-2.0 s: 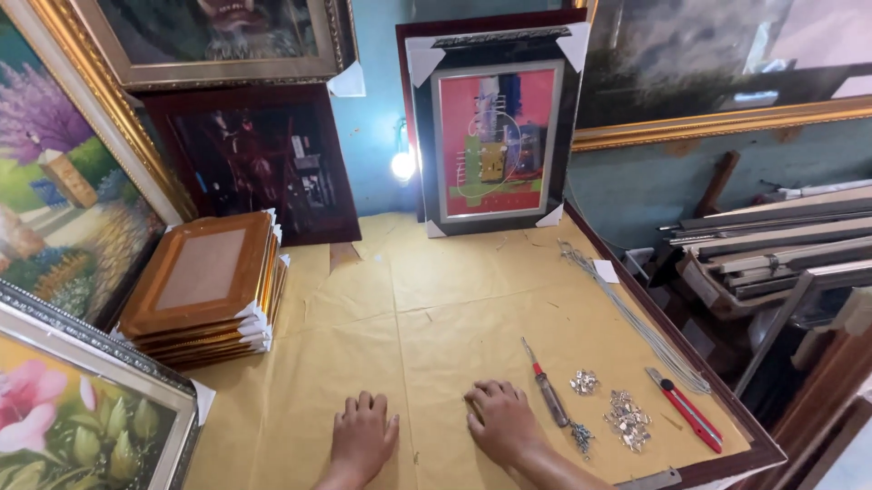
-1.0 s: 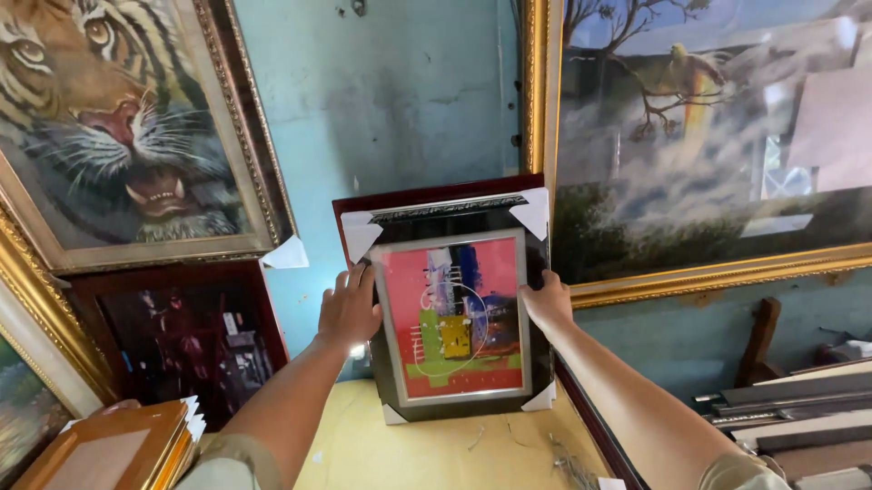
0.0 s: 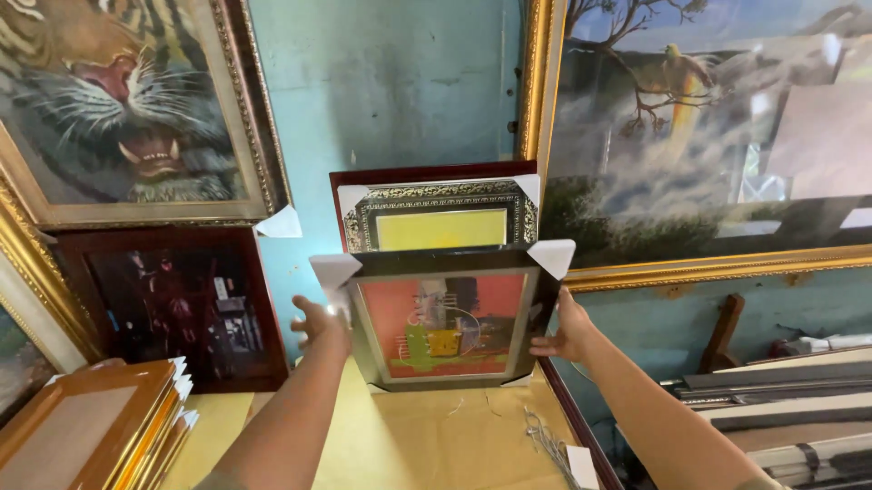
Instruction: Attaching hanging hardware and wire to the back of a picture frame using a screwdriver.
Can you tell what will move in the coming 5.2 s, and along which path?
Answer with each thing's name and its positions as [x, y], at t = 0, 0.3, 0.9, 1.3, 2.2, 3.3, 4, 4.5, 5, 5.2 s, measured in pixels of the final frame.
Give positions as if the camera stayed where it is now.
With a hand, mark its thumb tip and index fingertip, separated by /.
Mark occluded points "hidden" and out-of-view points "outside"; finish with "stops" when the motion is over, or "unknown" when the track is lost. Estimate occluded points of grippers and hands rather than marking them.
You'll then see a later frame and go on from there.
black-framed abstract picture: [444, 321] [462, 367] outside outside outside outside outside outside stops
left hand: [290, 299]/[289, 327] [327, 360]/[341, 369] outside outside outside outside outside outside outside outside
right hand: [561, 285]/[562, 302] [551, 361]/[538, 358] outside outside outside outside outside outside outside outside

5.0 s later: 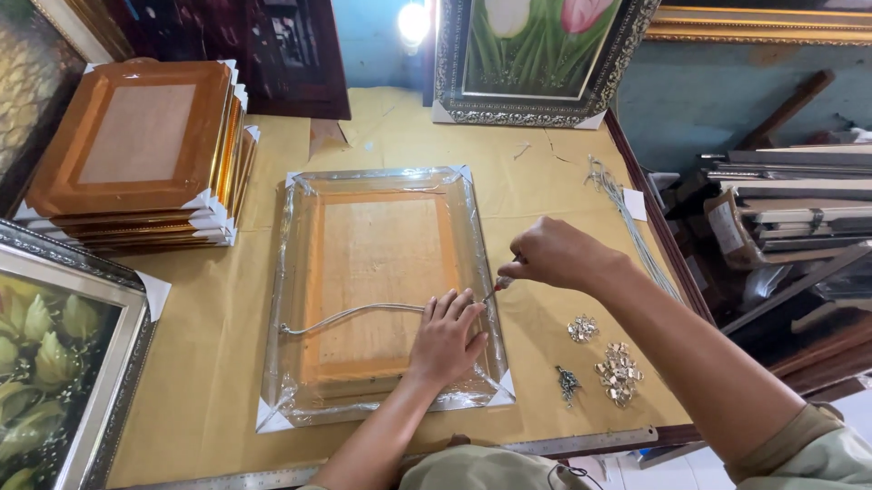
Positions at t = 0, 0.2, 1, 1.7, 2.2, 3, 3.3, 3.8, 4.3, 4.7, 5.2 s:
right hand: [502, 270]/[530, 271] [508, 275]/[535, 273] [491, 266]/[523, 269] [484, 245]/[517, 257] [510, 284]/[520, 277] [502, 274]/[517, 273] [498, 278]/[504, 273] [511, 205]/[503, 230] [490, 234]/[522, 255] [496, 272]/[530, 270] [483, 263]/[514, 270]

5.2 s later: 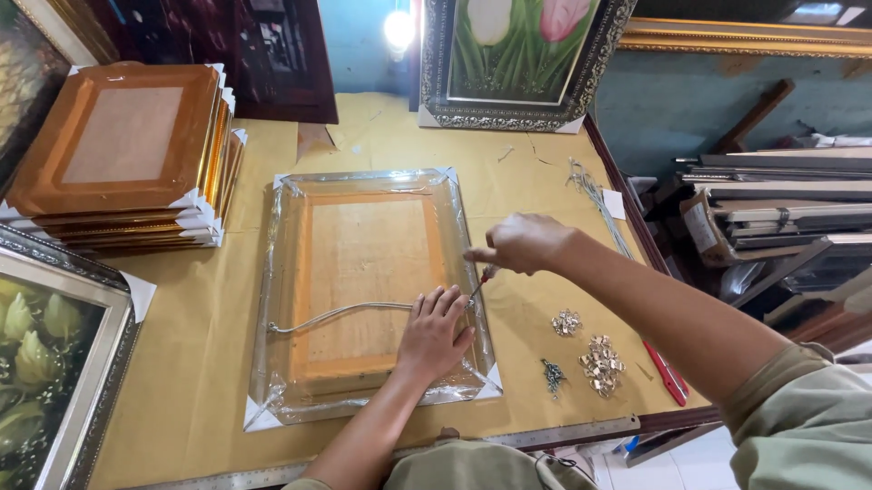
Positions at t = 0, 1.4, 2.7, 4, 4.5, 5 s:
right hand: [468, 255]/[499, 263] [507, 275]/[494, 264] [476, 258]/[494, 257] [503, 253]/[478, 271] [476, 247]/[495, 251] [483, 282]/[470, 214]

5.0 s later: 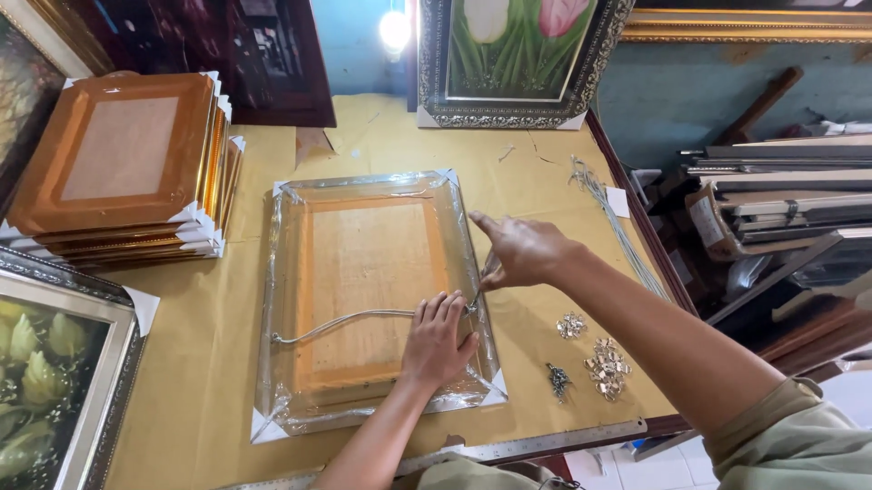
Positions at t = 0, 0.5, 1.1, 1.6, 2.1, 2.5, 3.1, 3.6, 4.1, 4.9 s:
screwdriver with red collar: [489, 271] [487, 275] [494, 276] [490, 278] [490, 281] [482, 290] [488, 280] stops
right hand: [483, 291]/[469, 221] [491, 278]/[487, 264] [490, 247]/[509, 255] [491, 305]/[467, 218] [498, 282]/[492, 272] [452, 283]/[464, 213] [500, 269]/[479, 285] [494, 266]/[501, 263] [471, 298]/[463, 228] [481, 307]/[464, 230]

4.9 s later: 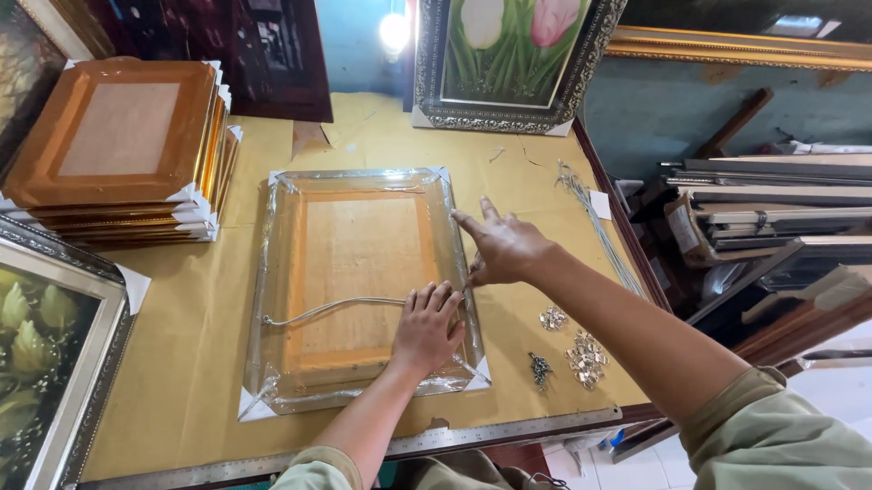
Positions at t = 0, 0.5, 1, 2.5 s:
right hand: [470, 289]/[456, 217] [479, 262]/[478, 254] [470, 245]/[501, 250] [481, 287]/[460, 223]

